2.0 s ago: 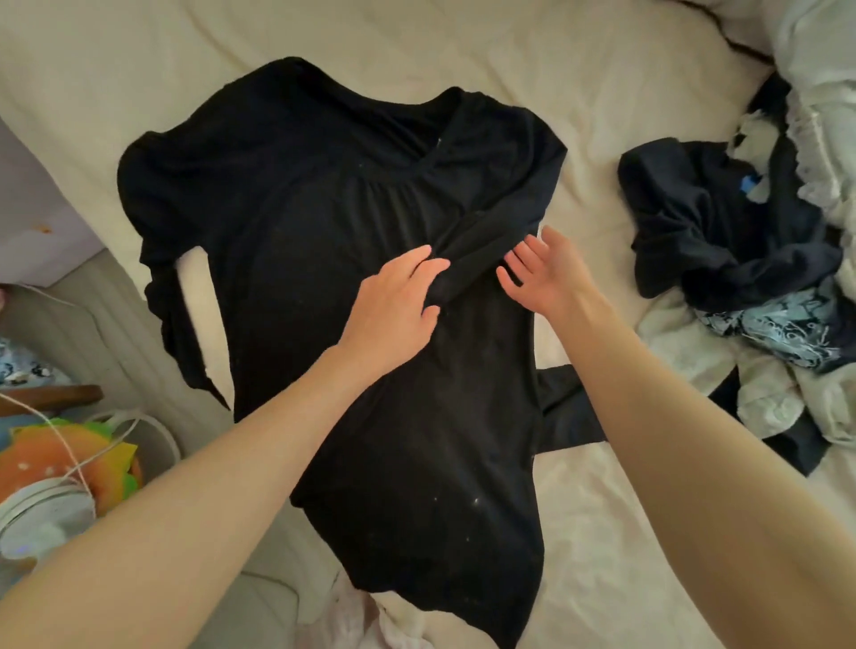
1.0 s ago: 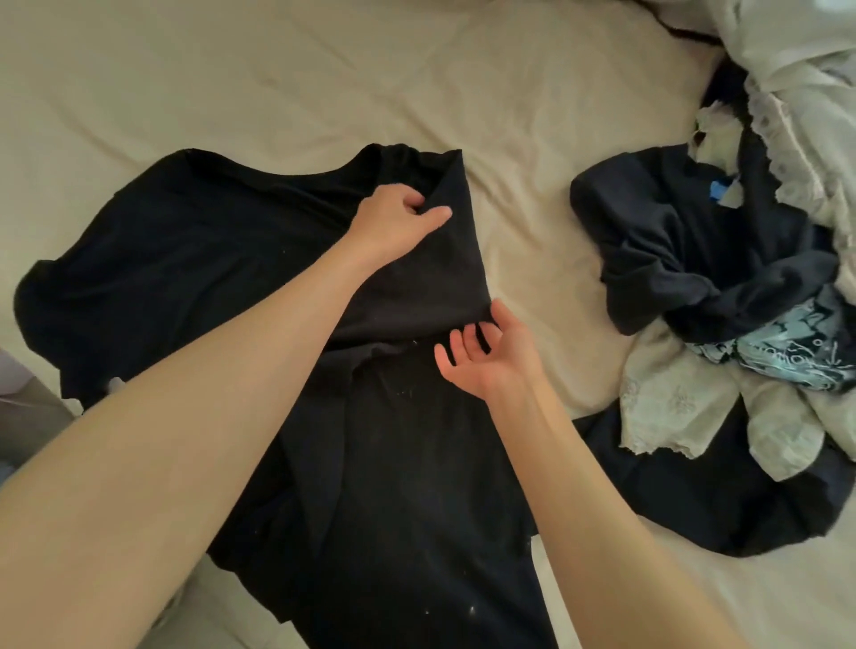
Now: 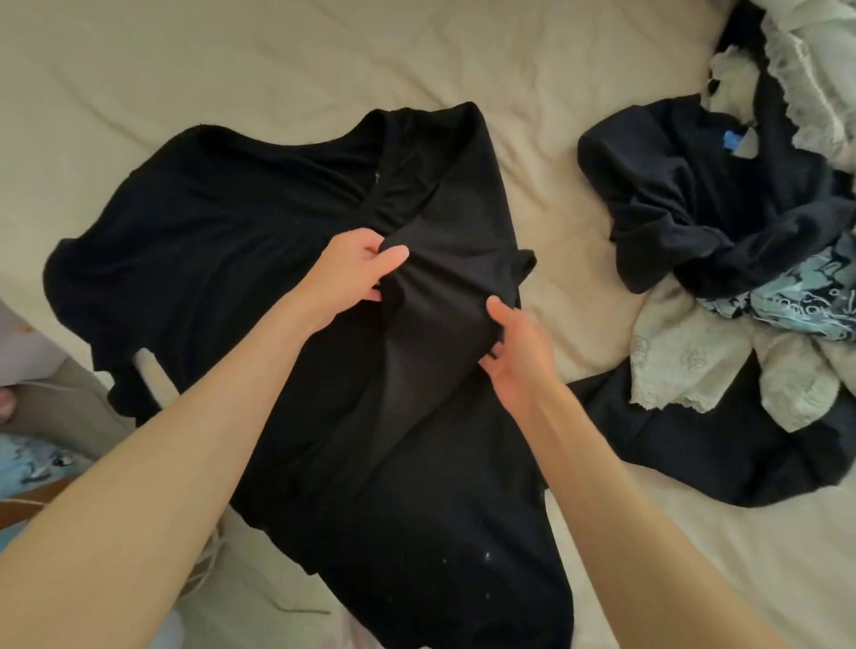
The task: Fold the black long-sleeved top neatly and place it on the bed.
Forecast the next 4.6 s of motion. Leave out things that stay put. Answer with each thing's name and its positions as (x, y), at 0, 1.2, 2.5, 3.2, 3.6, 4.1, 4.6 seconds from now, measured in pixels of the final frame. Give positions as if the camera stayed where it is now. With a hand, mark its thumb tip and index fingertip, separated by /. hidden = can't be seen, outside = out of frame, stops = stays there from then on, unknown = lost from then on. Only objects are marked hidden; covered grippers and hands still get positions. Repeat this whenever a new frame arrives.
black long-sleeved top: (361, 355) (337, 389) (323, 401) (318, 400) (328, 391) (319, 394) (318, 404)
left hand: (407, 251)/(402, 258) (358, 431)/(355, 410) (252, 507)/(260, 529) (202, 555)/(215, 560) (217, 553)/(237, 545) (193, 544)/(222, 537) (178, 559)/(200, 563)
right hand: (481, 303)/(479, 298) (401, 406)/(403, 411) (394, 469)/(384, 460) (343, 528)/(330, 532) (311, 541)/(322, 526) (306, 523)/(288, 527) (225, 632)/(235, 612)

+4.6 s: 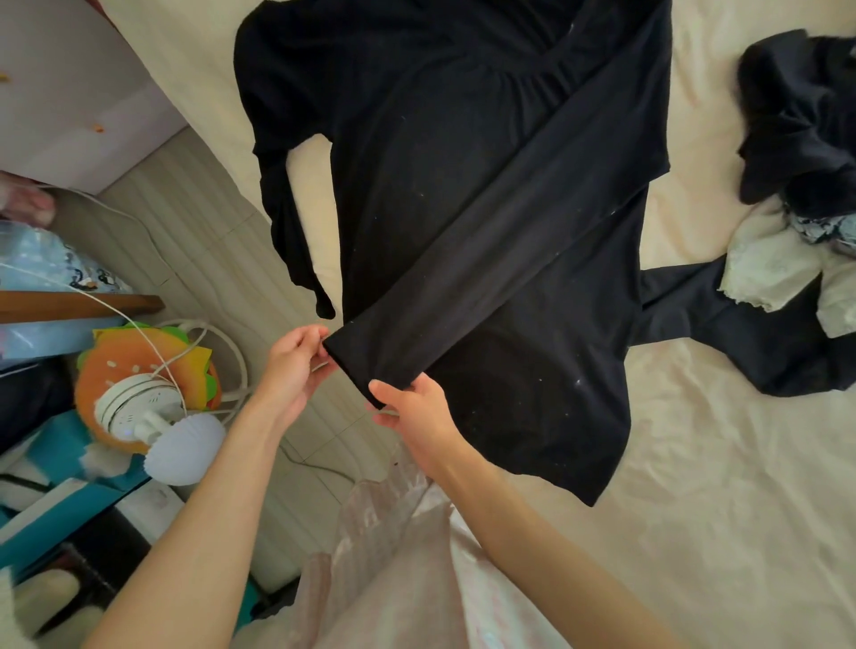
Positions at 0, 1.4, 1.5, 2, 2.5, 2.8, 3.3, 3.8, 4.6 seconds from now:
black long-sleeved top: (488, 214) (470, 211) (470, 211) (458, 201) (442, 193) (448, 189) (448, 187) (425, 171) (490, 229)
left hand: (315, 332)/(336, 337) (287, 216)/(288, 210) (263, 211)/(265, 204) (266, 110)/(259, 111) (242, 93)/(249, 91) (215, 99)/(222, 90) (194, 176)/(198, 185) (199, 152)/(207, 146) (396, 295)/(383, 270)
right hand: (369, 385)/(371, 376) (371, 256)/(382, 207) (371, 258)/(382, 212) (344, 195)/(351, 197) (292, 147)/(304, 153) (313, 148)/(325, 154) (306, 154)/(327, 169) (310, 204)/(300, 208) (513, 360)/(525, 314)

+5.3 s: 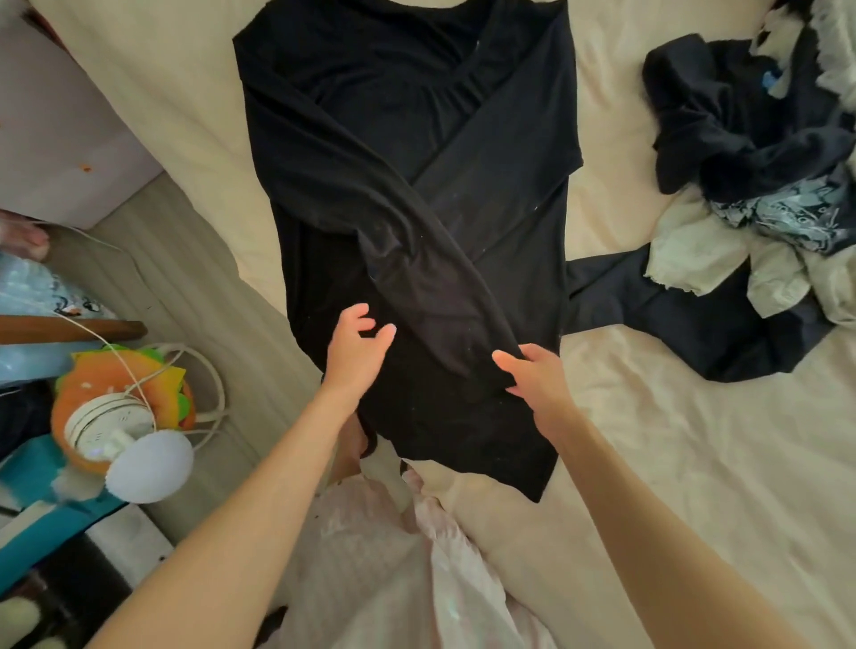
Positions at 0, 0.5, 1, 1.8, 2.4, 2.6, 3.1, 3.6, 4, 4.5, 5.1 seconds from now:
black long-sleeved top: (421, 227) (426, 224) (412, 233) (392, 211) (400, 212) (386, 208) (407, 209) (418, 222) (424, 227) (420, 231) (418, 246)
left hand: (391, 324)/(369, 303) (428, 330)/(421, 332) (292, 235)/(293, 238) (261, 167)/(280, 178) (249, 144)/(263, 159) (249, 152)/(259, 160) (368, 287)/(367, 287) (465, 345)/(463, 353) (467, 381)/(456, 369) (316, 369)/(313, 353) (302, 321)/(304, 320)
right hand: (495, 348)/(496, 353) (553, 342)/(561, 337) (392, 146)/(406, 135) (268, 28)/(289, 38) outside (314, 16)/(317, 20) (508, 296)/(524, 291) (543, 335)/(547, 355) (562, 377)/(556, 385) (553, 391)/(566, 376) (484, 404)/(505, 369)

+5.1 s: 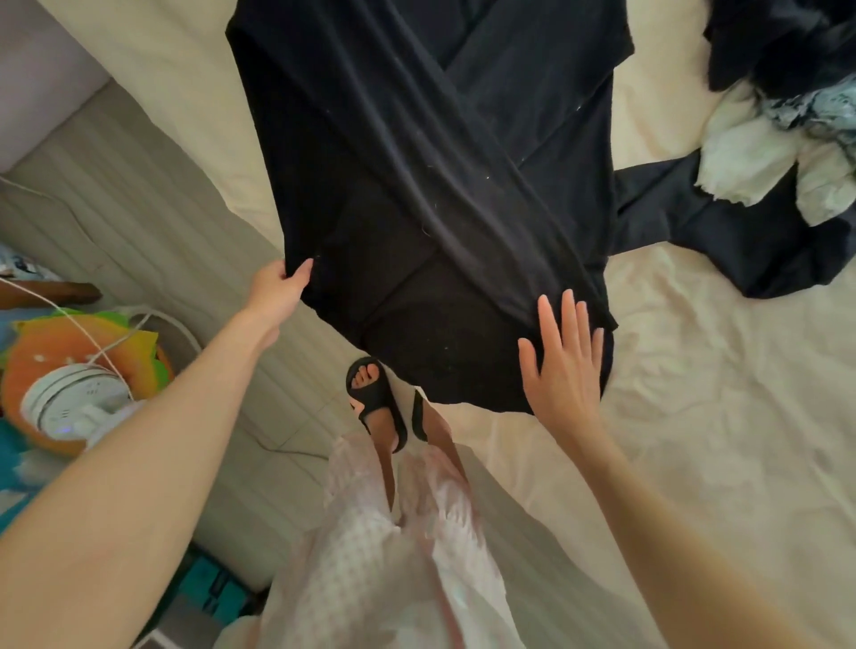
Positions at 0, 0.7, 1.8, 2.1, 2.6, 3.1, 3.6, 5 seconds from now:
black long-sleeved top: (441, 161) (446, 183) (497, 105) outside outside (438, 1) outside outside
left hand: (308, 258)/(307, 259) (275, 387)/(271, 418) (177, 235)/(202, 241) outside outside (290, 94)/(296, 102) outside (463, 190)/(500, 128)
right hand: (526, 337)/(547, 298) (612, 397)/(602, 400) (775, 239)/(756, 254) outside (665, 33)/(656, 52) (626, 116)/(631, 144) (692, 29)/(656, 51) outside

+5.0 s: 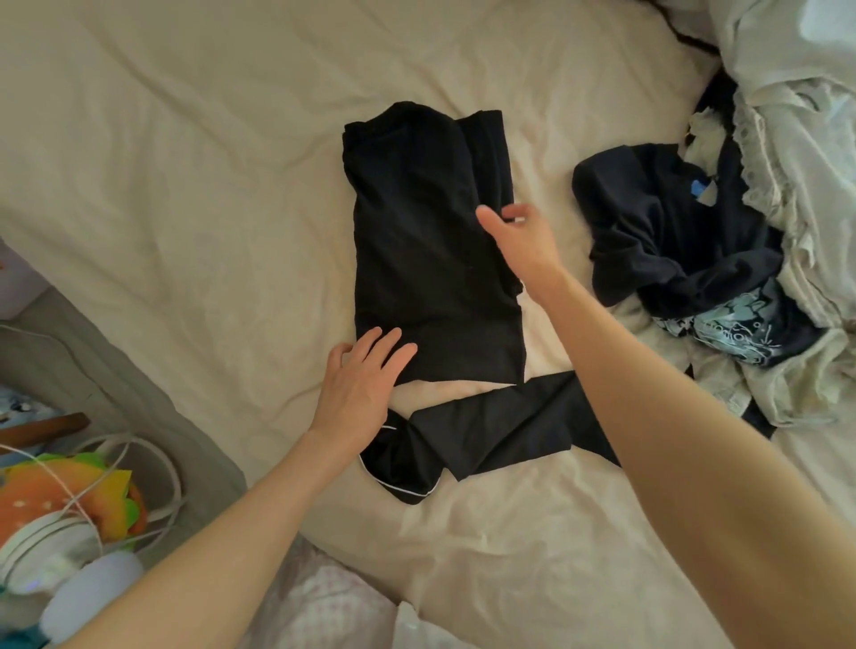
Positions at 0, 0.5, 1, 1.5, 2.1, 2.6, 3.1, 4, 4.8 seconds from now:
black long-sleeved top: (431, 248) (442, 245) (436, 248) (438, 314) (433, 262) (433, 262) (432, 269) outside outside
left hand: (369, 411)/(401, 354) (356, 416)/(401, 357) (369, 391)/(396, 343) (377, 383)/(389, 340) (418, 265)/(420, 211) (374, 226)/(344, 181) (368, 227)/(362, 233) (552, 628)/(538, 564) outside
right hand: (482, 203)/(503, 205) (507, 148)/(507, 148) (485, 328)/(501, 335) (524, 374)/(526, 382) (451, 258)/(463, 216) (521, 215)/(535, 216) (492, 263)/(511, 271) outside outside

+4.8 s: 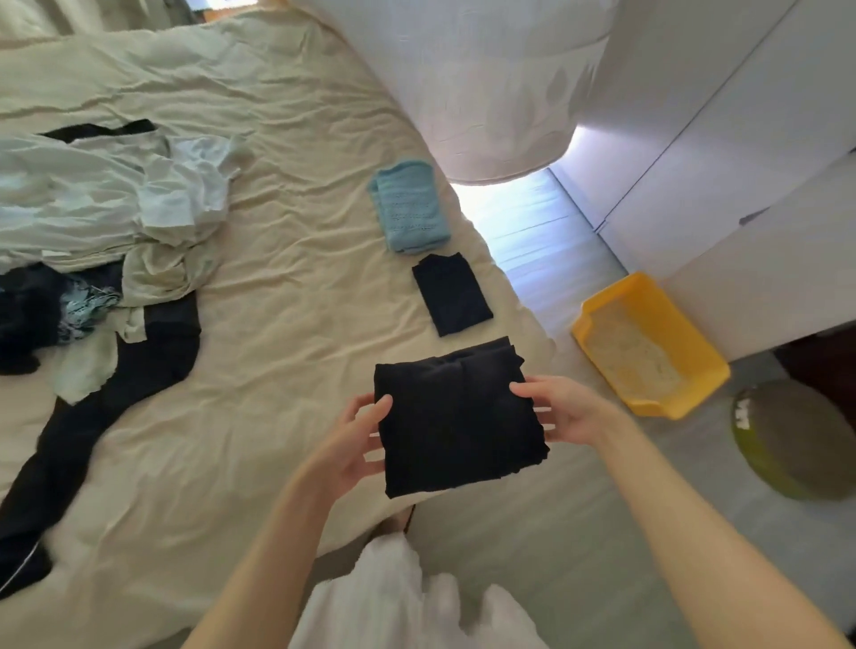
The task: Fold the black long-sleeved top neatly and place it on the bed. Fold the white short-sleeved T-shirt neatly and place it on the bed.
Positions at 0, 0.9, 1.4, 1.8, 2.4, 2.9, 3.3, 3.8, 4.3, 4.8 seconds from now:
black long-sleeved top: (457, 419) (465, 275) (450, 280) (450, 280) (450, 280) (450, 280) (450, 280) hidden hidden hidden
white short-sleeved T-shirt: (70, 194) (70, 194) (70, 194) (70, 194) (70, 194) (70, 194) (70, 194) (70, 194) (49, 201) (7, 305)
left hand: (393, 398)/(392, 399) (473, 294)/(463, 296) (454, 307)/(445, 313) (465, 305)/(449, 281) (343, 412)/(278, 408) outside outside (17, 347)/outside (18, 325)/(7, 320) outside
right hand: (507, 389)/(498, 389) (450, 232)/(445, 234) (450, 235)/(443, 227) (477, 290)/(462, 271) (381, 328)/(349, 293) (67, 569)/(22, 505) (26, 384)/(10, 345) (61, 254)/(61, 230) (32, 247)/(48, 257) outside

